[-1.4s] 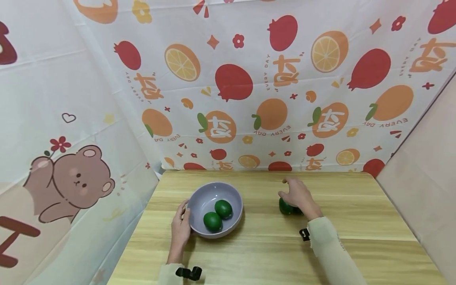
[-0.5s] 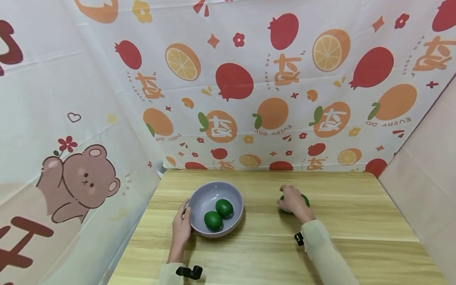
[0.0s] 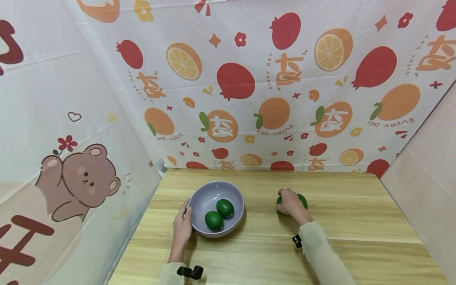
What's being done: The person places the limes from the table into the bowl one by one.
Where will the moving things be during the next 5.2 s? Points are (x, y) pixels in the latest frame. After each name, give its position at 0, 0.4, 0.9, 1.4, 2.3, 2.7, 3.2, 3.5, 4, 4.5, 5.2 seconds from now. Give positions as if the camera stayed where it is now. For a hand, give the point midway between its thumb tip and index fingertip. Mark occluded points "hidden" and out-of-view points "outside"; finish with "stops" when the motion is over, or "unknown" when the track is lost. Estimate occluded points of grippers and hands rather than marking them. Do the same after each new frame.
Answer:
green lime: (282, 203) (281, 202) (279, 201) (279, 195) (266, 176) (256, 172) (242, 170) (232, 174) (216, 184) (209, 192) (203, 199)
right hand: (266, 200) (266, 202) (264, 200) (263, 194) (251, 175) (241, 171) (225, 169) (215, 172) (198, 181) (191, 191) (185, 198)

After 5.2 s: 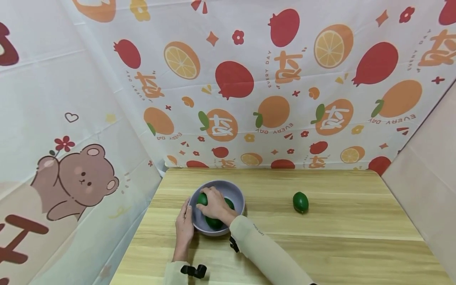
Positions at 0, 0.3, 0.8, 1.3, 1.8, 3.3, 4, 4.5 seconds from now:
green lime: (203, 199) (203, 201) (201, 206) (203, 210) stops
right hand: (185, 198) (185, 199) (184, 205) (186, 208) (186, 206) (203, 178) (230, 169) (253, 167)

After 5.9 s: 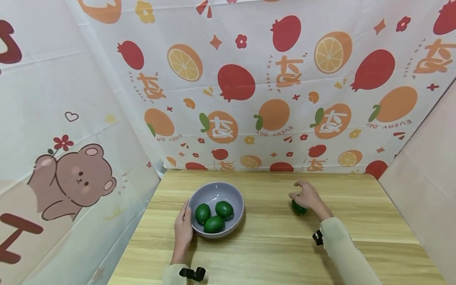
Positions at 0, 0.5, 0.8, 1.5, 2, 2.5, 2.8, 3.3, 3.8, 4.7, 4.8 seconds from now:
green lime: (299, 206) (299, 204) (298, 202) (297, 202) (295, 196) (289, 190) (286, 185) (275, 176) (264, 172) (237, 176) (234, 177)
right hand: (280, 190) (281, 197) (282, 199) (282, 200) (279, 194) (273, 187) (270, 181) (259, 175) (247, 172) (219, 175) (216, 176)

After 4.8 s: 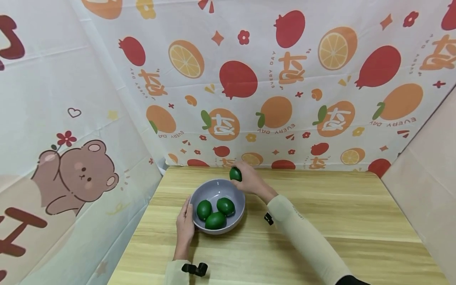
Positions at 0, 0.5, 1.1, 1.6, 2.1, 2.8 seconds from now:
green lime: (236, 175) (225, 180) (215, 188) (213, 188) (213, 191) (215, 196)
right hand: (218, 174) (208, 179) (198, 187) (197, 186) (196, 188) (200, 191)

